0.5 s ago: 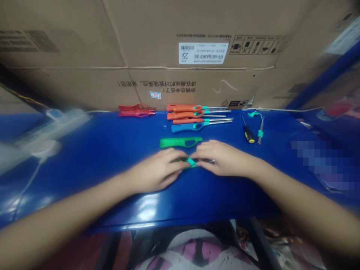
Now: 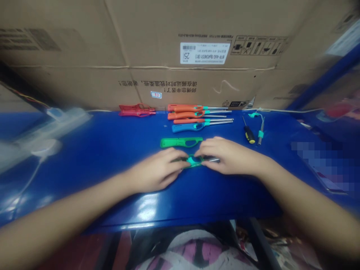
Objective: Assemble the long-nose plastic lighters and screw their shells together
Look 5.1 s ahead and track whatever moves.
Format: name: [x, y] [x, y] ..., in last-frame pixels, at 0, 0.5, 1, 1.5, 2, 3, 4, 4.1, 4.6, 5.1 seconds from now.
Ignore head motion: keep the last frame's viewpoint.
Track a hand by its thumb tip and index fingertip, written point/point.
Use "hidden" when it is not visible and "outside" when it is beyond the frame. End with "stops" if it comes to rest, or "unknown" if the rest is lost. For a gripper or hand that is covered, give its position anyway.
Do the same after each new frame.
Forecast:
green lighter body with metal nozzle: [192, 163] [192, 161] [189, 162] [189, 162] [187, 164] [185, 165] [185, 162] [185, 161] [187, 156] [184, 157]
green lighter shell cover: [181, 143] [181, 142] [187, 144] [184, 144] [185, 156] [183, 162] [183, 159] [183, 158] [185, 153] [181, 155]
left hand: [180, 171]/[193, 167] [180, 169]/[192, 164] [176, 154]/[185, 147] [175, 152]/[181, 140] [175, 165]/[179, 157] [172, 169]/[174, 163] [175, 167]/[176, 161] [176, 166]/[177, 162] [175, 161]/[173, 159] [177, 153]/[172, 164]
right hand: [204, 163]/[196, 161] [203, 150]/[194, 149] [204, 148]/[201, 148] [200, 141]/[201, 142] [192, 162]/[190, 152] [191, 170]/[188, 157] [193, 163]/[188, 158] [193, 162]/[191, 160] [193, 158]/[196, 153] [193, 163]/[186, 147]

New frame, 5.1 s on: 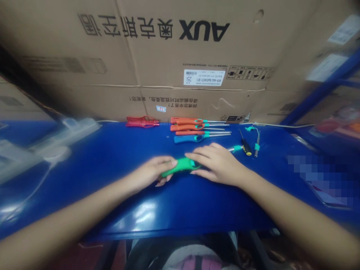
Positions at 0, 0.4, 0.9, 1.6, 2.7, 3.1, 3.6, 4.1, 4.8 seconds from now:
green lighter body with metal nozzle: [186, 167] [185, 174] [185, 174] [186, 167] [183, 167] [183, 165] [189, 167] [191, 168] [195, 167]
green lighter shell cover: [182, 164] [183, 173] [182, 172] [183, 166] [179, 165] [179, 164] [185, 165] [186, 166] [190, 166]
left hand: [179, 162]/[174, 172] [182, 182]/[186, 174] [179, 182]/[184, 174] [176, 172]/[183, 164] [177, 173]/[179, 167] [179, 171]/[178, 171] [178, 172]/[182, 163] [174, 171]/[179, 163] [175, 171]/[181, 163]
right hand: [193, 172]/[188, 157] [192, 177]/[186, 166] [196, 175]/[191, 169] [199, 167]/[202, 166] [198, 165]/[197, 163] [199, 164]/[196, 161] [207, 167]/[211, 165] [227, 143]/[232, 142] [241, 147]/[244, 138]

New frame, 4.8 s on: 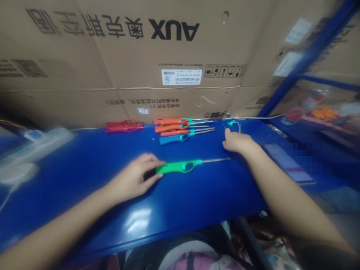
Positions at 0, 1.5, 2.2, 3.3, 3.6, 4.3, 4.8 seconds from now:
green lighter body with metal nozzle: [182, 167] [179, 169] [175, 171] [191, 173] stops
green lighter shell cover: [177, 167] [176, 168] [172, 170] [188, 173] stops
black and yellow screwdriver: hidden [174, 148] [165, 151] [196, 141] [191, 145] stops
left hand: [162, 174]/[169, 165] [167, 176]/[174, 164] [165, 177]/[173, 166] [182, 184]/[186, 169] [179, 181]/[181, 172] [178, 179]/[179, 177] [178, 181]/[179, 178]
right hand: [226, 142]/[228, 133] [175, 151]/[167, 144] [168, 154]/[162, 146] [202, 120]/[197, 134] [197, 125]/[194, 139] [198, 125]/[194, 139] [201, 127]/[195, 139]

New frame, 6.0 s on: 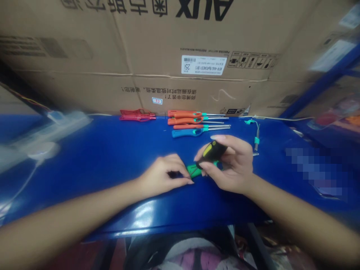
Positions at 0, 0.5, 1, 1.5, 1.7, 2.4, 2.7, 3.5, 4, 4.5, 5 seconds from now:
black and yellow screwdriver: [211, 153] [213, 148] [210, 147] [208, 150] [208, 150] [204, 150] [208, 150] [208, 153] [203, 146] [209, 153] [209, 160]
left hand: [192, 183]/[191, 181] [193, 185]/[195, 169] [191, 183]/[197, 164] [190, 182]/[198, 165] [190, 182]/[198, 165] [194, 181]/[197, 168] [195, 186]/[197, 170] [197, 188]/[199, 170] stops
right hand: [202, 167]/[215, 139] [204, 162]/[218, 133] [203, 161]/[213, 132] [201, 164]/[210, 137] [200, 164]/[209, 138] [200, 166]/[202, 135] [198, 163]/[204, 131] [204, 157]/[202, 133] [210, 149]/[198, 127] [205, 160]/[202, 138] [209, 161]/[201, 143]

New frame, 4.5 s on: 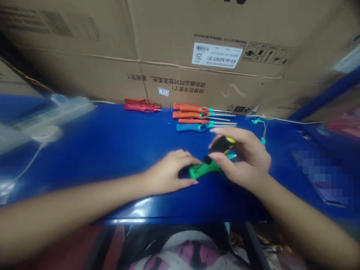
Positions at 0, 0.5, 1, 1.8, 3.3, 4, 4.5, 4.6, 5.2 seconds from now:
right hand: [213, 155]/[214, 131] [219, 157]/[212, 137] [224, 148]/[210, 127] [222, 158]/[213, 136] [220, 151]/[214, 126] [216, 151]/[210, 134] [217, 152]/[210, 132] [220, 148]/[209, 126] [215, 156]/[210, 136]

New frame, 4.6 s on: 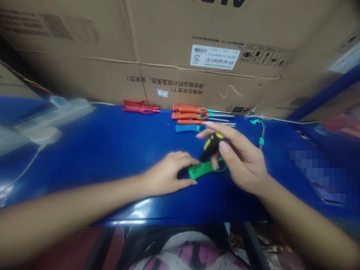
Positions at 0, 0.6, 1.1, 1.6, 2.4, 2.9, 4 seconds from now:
black and yellow screwdriver: [211, 146] [217, 152] [215, 151] [211, 147] [210, 152] stops
right hand: [218, 149]/[207, 127] [213, 156]/[208, 137] [216, 155]/[207, 133] [219, 151]/[207, 129] [216, 160]/[204, 134] [214, 155]/[205, 135] [214, 158]/[206, 136]

